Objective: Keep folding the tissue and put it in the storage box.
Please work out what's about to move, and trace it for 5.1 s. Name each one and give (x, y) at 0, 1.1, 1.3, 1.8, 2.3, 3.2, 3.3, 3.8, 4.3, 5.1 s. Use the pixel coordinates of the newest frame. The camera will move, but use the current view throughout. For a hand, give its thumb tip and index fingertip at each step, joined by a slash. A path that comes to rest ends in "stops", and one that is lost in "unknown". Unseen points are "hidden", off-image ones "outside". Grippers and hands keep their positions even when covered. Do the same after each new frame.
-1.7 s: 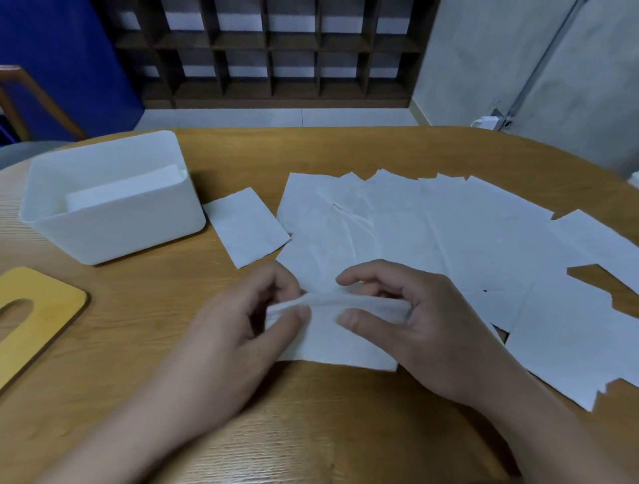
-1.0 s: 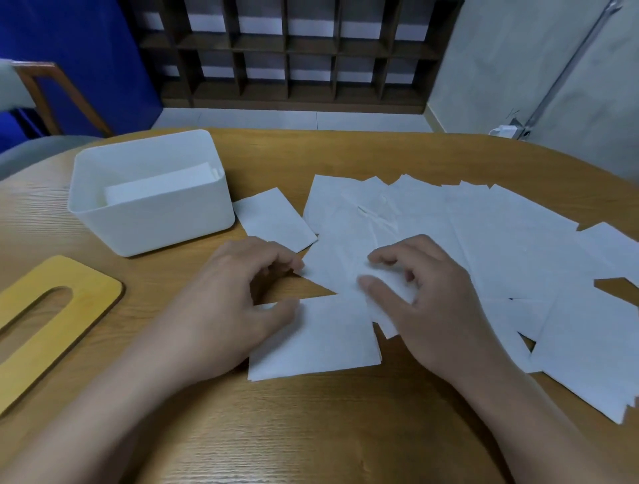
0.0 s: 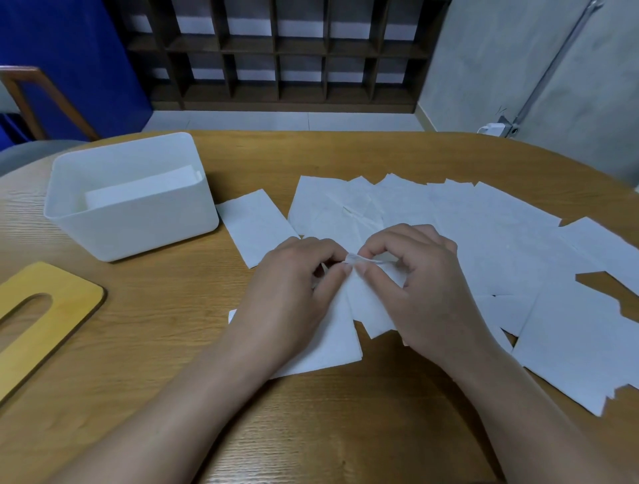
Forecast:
white tissue: (361, 279) (272, 293) (261, 314) (256, 327) (248, 337) (248, 337) (248, 337) hidden hidden hidden
white tissue: (257, 226) (257, 226) (257, 226) (257, 226) (255, 229) (281, 271) (275, 282) (281, 325) (281, 327) (305, 273)
left hand: (345, 265)/(349, 270) (239, 280)/(239, 254) (232, 296)/(231, 269) (236, 276)/(240, 273) (254, 251)/(257, 253) (246, 248)/(247, 264) (247, 257)/(245, 271) (262, 313)/(243, 294) (286, 330)/(251, 318) (278, 280)/(264, 235)
right hand: (364, 262)/(363, 266) (335, 254)/(346, 276) (321, 269)/(338, 287) (314, 272)/(331, 272) (317, 284)/(323, 294) (333, 253)/(339, 268) (326, 259)/(330, 267) (318, 296)/(320, 273) (319, 291)/(322, 289) (326, 280)/(327, 269)

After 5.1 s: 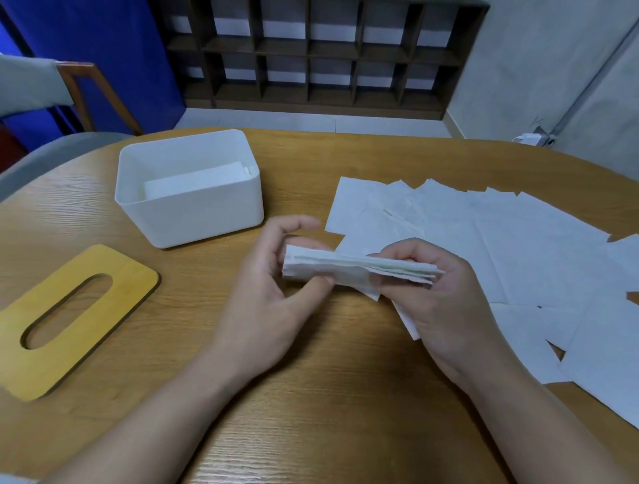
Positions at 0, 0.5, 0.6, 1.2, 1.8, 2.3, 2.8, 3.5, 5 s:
white plastic storage box: (191, 189) (191, 189) (191, 189) (191, 189) (191, 189) (191, 189) (191, 189) (191, 189) (249, 204)
white tissue: (354, 271) (345, 279) (347, 277) (342, 284) (335, 279) (344, 264) (294, 197) (190, 173) (256, 206)
left hand: (329, 276)/(319, 232) (327, 280)/(311, 259) (331, 281)/(312, 255) (319, 287)/(308, 241) (306, 287)/(291, 216) (298, 261)/(287, 214) (228, 200)/(245, 192) (121, 158)/(148, 161) (202, 192)/(216, 196)
right hand: (375, 279)/(377, 268) (366, 284)/(374, 248) (370, 282)/(382, 238) (359, 291)/(367, 251) (360, 278)/(364, 264) (379, 263)/(393, 234) (338, 196)/(350, 194) (220, 155)/(219, 165) (256, 207)/(274, 182)

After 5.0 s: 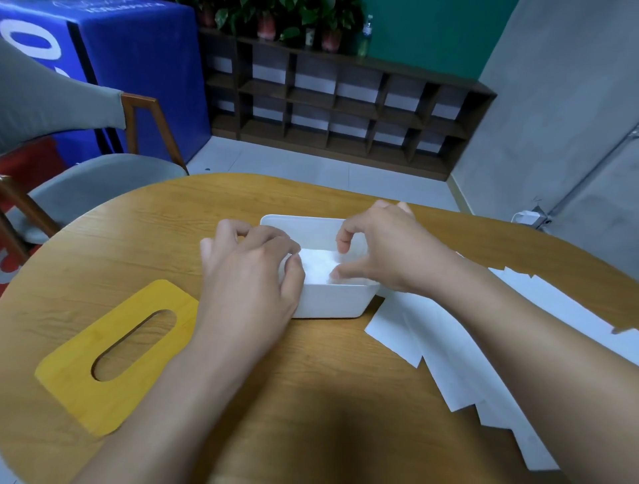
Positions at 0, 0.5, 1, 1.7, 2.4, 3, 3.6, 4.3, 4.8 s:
white tissue: hidden (468, 374) (465, 366) (494, 391) (453, 425) (464, 435) (464, 435) hidden hidden
white tissue: hidden hidden (451, 332) (451, 332) (451, 332) (442, 315) (452, 391) (419, 420) (414, 423)
left hand: (289, 256)/(295, 258) (427, 341)/(435, 328) (404, 348)/(406, 336) (419, 341)/(425, 349) (407, 364)/(406, 346) (417, 336)/(419, 339) (428, 343)/(422, 335) (402, 380)/(396, 363) (409, 331)/(416, 299)
right hand: (328, 272)/(343, 250) (446, 332)/(457, 329) (448, 363)/(443, 367) (495, 368)/(478, 350) (431, 395)/(428, 382) (448, 367)/(459, 315) (469, 356)/(462, 363) (441, 394)/(458, 403) (437, 386)/(448, 397)

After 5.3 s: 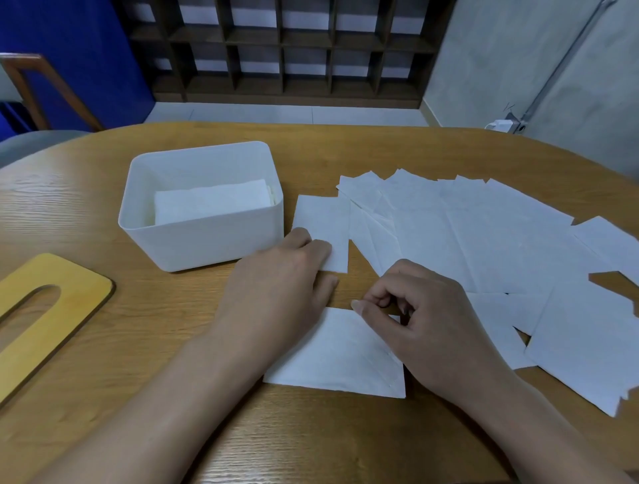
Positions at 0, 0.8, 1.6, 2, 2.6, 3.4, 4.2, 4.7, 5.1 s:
white tissue: (321, 234) (357, 283) (337, 350) (337, 349) (338, 348) (328, 276) (325, 277) (330, 272) (263, 188)
left hand: (334, 271)/(322, 262) (325, 277)/(323, 287) (318, 320)/(317, 296) (327, 349)/(315, 290) (326, 338)/(321, 283) (300, 282)/(294, 238) (301, 268)/(287, 262) (282, 269)/(262, 227) (190, 205)/(190, 185)
right hand: (362, 306)/(376, 319) (379, 277)/(371, 262) (355, 331)/(366, 307) (352, 345)/(358, 301) (350, 336)/(365, 330) (353, 290)/(358, 261) (348, 287)/(364, 255) (373, 267)/(390, 236) (320, 187)/(327, 174)

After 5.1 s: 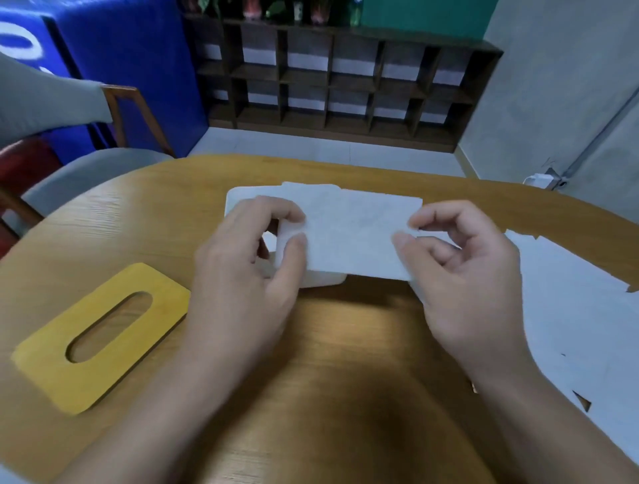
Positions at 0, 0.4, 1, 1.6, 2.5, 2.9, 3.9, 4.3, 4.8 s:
white tissue: (348, 232) (292, 226) (299, 231) (286, 229) stops
white tissue: hidden hidden hidden hidden (435, 303) (442, 308) (434, 328) (432, 368) (401, 395)
left hand: (292, 242)/(299, 226) (239, 213)/(248, 212) (247, 212)/(253, 220) (403, 306)/(411, 282) (405, 330)/(408, 307) (402, 317)/(396, 254) (409, 315)/(407, 274) (401, 326)/(401, 334) (378, 360)/(383, 335)
right hand: (404, 238)/(413, 228) (322, 215)/(326, 215) (326, 203)/(327, 204) (416, 301)/(424, 281) (440, 326)/(446, 314) (458, 324)/(455, 335) (430, 356)/(436, 358) (457, 334)/(452, 338) (428, 346)/(431, 333)

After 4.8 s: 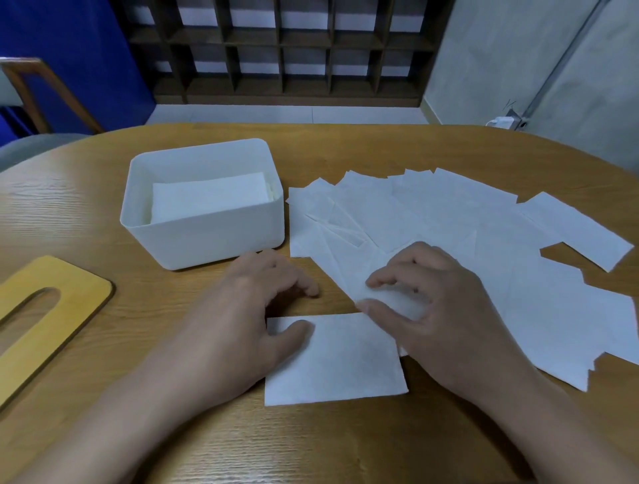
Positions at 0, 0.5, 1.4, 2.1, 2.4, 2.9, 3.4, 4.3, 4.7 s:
white tissue: (334, 358) (344, 374) (333, 372) (333, 372) (333, 372) (333, 372) hidden hidden hidden
white tissue: hidden (400, 274) (395, 271) (369, 263) (353, 269) (346, 273) (337, 366) (334, 375) (334, 375)
white tissue: hidden hidden hidden hidden hidden hidden (350, 288) (352, 288) (354, 274)
left hand: (312, 326)/(317, 298) (346, 355)/(364, 333) (330, 301)/(344, 255) (314, 259)/(313, 275) (302, 259)/(304, 280) (302, 276)/(309, 269) (310, 333)/(296, 336) (356, 308)/(321, 299) (344, 286)/(335, 262)
right hand: (366, 303)/(370, 290) (382, 286)/(378, 295) (375, 278)/(372, 294) (387, 274)/(395, 286) (429, 237)/(414, 253) (397, 260)/(396, 235) (379, 327)/(378, 323) (358, 350)/(370, 356) (359, 348)/(370, 354)

